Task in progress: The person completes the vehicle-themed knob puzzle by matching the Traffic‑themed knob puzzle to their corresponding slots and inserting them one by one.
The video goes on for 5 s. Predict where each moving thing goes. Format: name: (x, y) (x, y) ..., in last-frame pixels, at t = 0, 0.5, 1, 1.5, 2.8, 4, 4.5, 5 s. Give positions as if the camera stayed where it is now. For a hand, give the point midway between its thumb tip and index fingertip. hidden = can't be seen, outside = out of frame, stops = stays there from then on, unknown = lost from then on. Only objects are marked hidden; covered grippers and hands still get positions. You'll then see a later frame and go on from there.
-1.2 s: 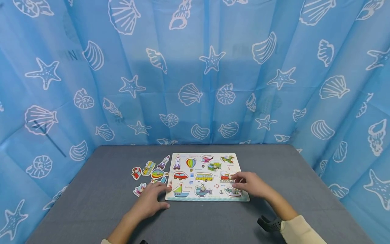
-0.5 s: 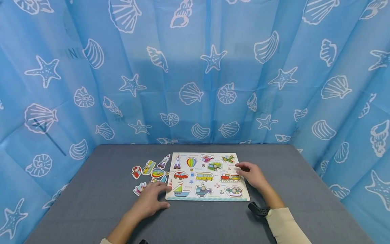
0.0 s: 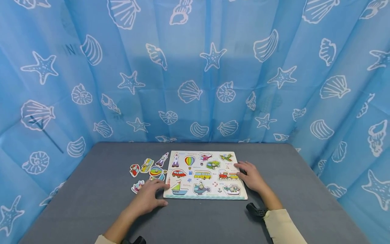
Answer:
rocket puzzle piece: (162, 160) (162, 160) (162, 160) (163, 160) (170, 153) (176, 157) (176, 159) (176, 160)
left hand: (172, 196) (168, 185) (165, 161) (164, 159) (173, 154) (180, 158) (180, 161) (181, 161)

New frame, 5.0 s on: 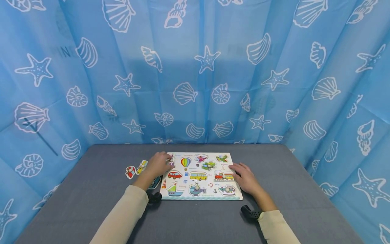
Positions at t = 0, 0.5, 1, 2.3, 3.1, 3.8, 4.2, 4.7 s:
hot-air balloon puzzle piece: (153, 173) (153, 173) (153, 173) (153, 170) (161, 157) (179, 155) (184, 158) (186, 161)
left hand: (177, 163) (169, 160) (161, 160) (156, 172) (166, 160) (184, 159) (188, 160) (189, 164)

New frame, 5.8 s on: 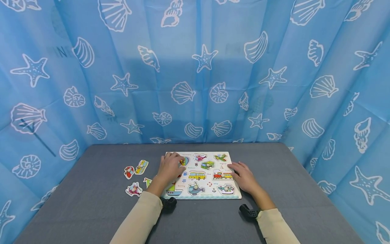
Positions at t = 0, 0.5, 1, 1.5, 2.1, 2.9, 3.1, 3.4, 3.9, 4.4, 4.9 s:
yellow bus puzzle piece: (141, 167) (141, 167) (141, 167) (142, 166) (142, 166) (142, 166) (142, 166) (145, 166) (152, 167) (164, 169) (174, 172)
left hand: (189, 164) (188, 164) (178, 164) (160, 164) (149, 166) (146, 167) (146, 166) (149, 166) (156, 167) (168, 169) (178, 172)

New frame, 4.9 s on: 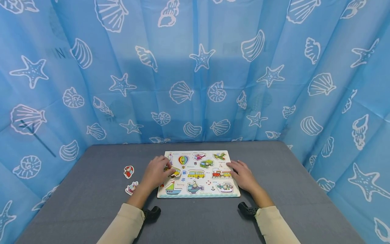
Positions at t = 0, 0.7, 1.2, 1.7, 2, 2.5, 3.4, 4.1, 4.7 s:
yellow bus puzzle piece: (173, 171) (187, 173) (196, 174) stops
left hand: (176, 171) (190, 173) (195, 174) (197, 173) (197, 173) (200, 174) (192, 173) (166, 173) (154, 179)

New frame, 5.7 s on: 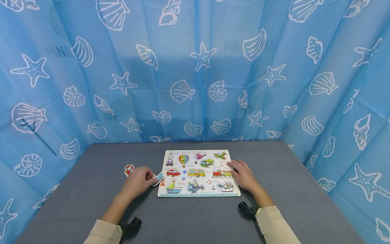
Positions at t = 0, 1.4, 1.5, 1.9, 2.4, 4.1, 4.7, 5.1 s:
sailboat puzzle piece: (157, 179) (173, 187) stops
pink helicopter puzzle piece: (134, 188) (134, 188) (134, 188) (134, 188) hidden (137, 186) (151, 182) (161, 177)
left hand: (159, 180) (176, 188) (177, 188) (176, 188) (162, 182) (141, 187) (155, 183) (165, 178)

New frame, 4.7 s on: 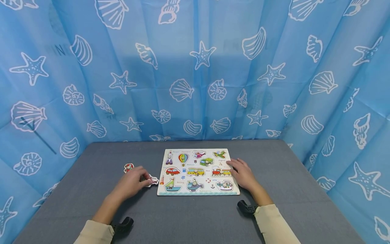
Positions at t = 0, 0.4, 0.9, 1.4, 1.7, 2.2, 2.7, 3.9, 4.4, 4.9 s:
pink helicopter puzzle piece: (151, 180) (161, 176) (173, 174) (185, 166) (190, 160) (196, 154) stops
left hand: (154, 181) (164, 176) (177, 175) (189, 168) (194, 161) (199, 155) (202, 153) (203, 155) (199, 154) (189, 155)

